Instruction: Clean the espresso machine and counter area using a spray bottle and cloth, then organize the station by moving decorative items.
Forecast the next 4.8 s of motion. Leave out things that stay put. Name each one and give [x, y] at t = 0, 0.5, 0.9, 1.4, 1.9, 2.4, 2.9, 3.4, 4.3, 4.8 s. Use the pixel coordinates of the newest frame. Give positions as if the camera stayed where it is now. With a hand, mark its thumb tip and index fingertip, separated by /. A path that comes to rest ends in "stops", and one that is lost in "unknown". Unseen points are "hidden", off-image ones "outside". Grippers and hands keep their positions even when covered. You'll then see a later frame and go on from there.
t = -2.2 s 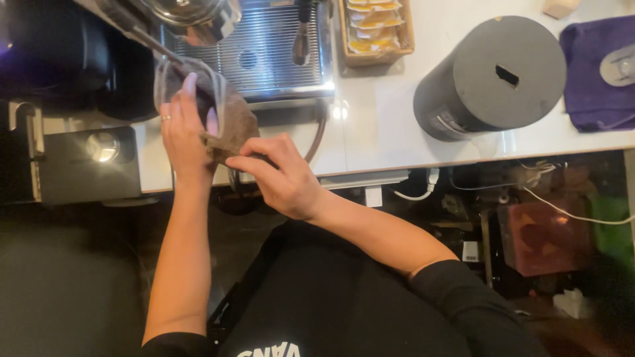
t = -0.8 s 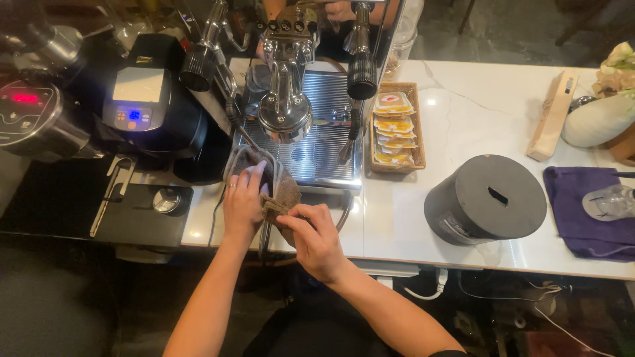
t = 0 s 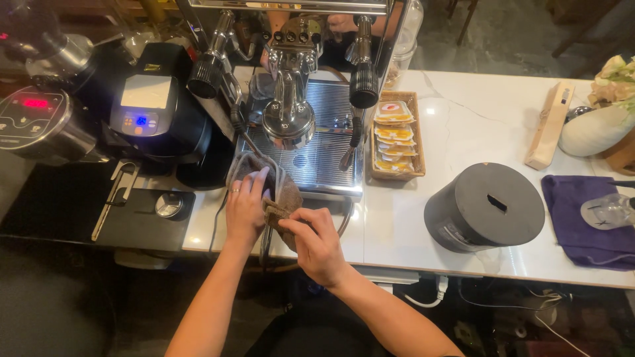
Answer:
brown cloth: [272, 190] [277, 193] [276, 194] [259, 224] [257, 231] [240, 234] [259, 233] [271, 233] [264, 229] [306, 251]
left hand: [268, 191]/[266, 167] [283, 202]/[280, 174] [289, 203]/[286, 188] [238, 207]/[228, 200] [241, 208]/[233, 209] [226, 212]/[220, 214] [245, 207]/[236, 208] [255, 214]/[245, 208] [251, 196]/[243, 206] [311, 241]/[314, 221]
right hand: [301, 222]/[280, 221] [299, 224]/[283, 223] [299, 230]/[282, 228] [294, 274]/[262, 267] [289, 279]/[266, 277] [430, 227]/[475, 205] [455, 234]/[485, 201] [450, 236]/[469, 196] [464, 240]/[467, 195] [469, 235]/[479, 195]

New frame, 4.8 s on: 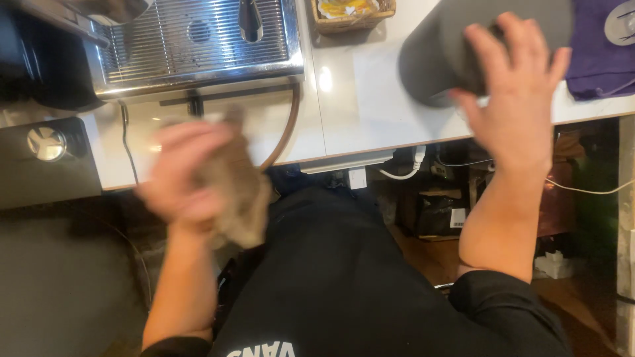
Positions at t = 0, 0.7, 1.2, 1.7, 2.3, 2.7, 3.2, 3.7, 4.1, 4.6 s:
brown cloth: [230, 180] [365, 132] [361, 112] stops
black cylindrical tip box: [442, 61] [442, 61] [524, 36] [538, 30] [563, 9] [541, 7] [566, 24] [546, 26] [544, 31] [561, 38]
round black slotted lid: [506, 30] [506, 30] outside outside outside outside outside outside outside outside
left hand: [228, 169]/[227, 136] [370, 119]/[370, 84] [498, 91]/outside [495, 87]/outside [510, 86]/outside [500, 89]/outside [500, 96]/[495, 3] [494, 101]/[485, 1] [495, 101]/[486, 6] [497, 96]/[495, 14]
right hand: [456, 95]/[477, 30] [376, 119]/[377, 90] [505, 79]/outside [507, 80]/[542, 6] [506, 73]/[546, 0] [614, 42]/outside outside [611, 48]/outside [613, 61]/outside outside

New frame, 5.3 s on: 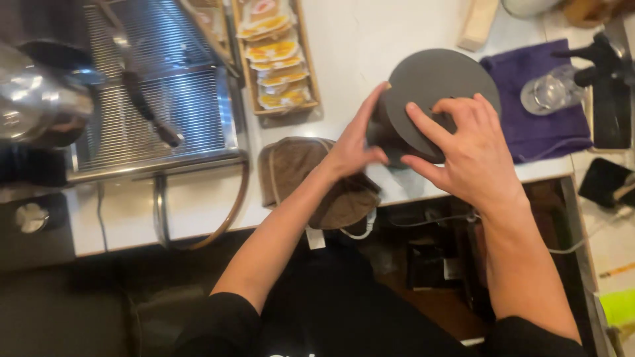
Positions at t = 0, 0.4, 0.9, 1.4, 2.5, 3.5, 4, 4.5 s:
round black slotted lid: [443, 102] [440, 103] [450, 83] [441, 110] [426, 114] stops
left hand: [397, 158]/[381, 82] [395, 93]/[394, 64] [403, 139]/[386, 65] [402, 164]/[386, 76] unknown
right hand: [404, 157]/[410, 108] [400, 154]/[407, 109] [412, 139]/[429, 83] [400, 172]/[404, 116] unknown

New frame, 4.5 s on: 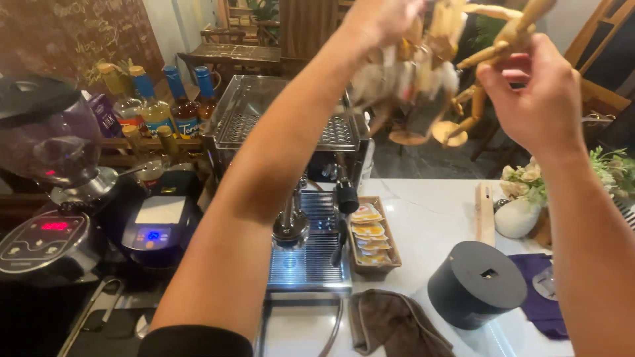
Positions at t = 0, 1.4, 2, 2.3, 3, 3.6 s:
brown cloth: [395, 325] [395, 325] [395, 325] [379, 332] [392, 348] outside
wooden mannequin figure: [491, 67] [476, 234] [481, 240] stops
ornament stand with hanging feathers and tags: [407, 69] [445, 226] [457, 225] [431, 233] stops
left hand: [435, 10]/[426, 17] [448, 204]/[447, 204] [457, 223]/[460, 211] [351, 342]/[332, 348] outside outside
right hand: [483, 68]/[496, 52] [469, 242]/[474, 235] [516, 247]/[527, 227] [391, 316]/[390, 304] outside outside

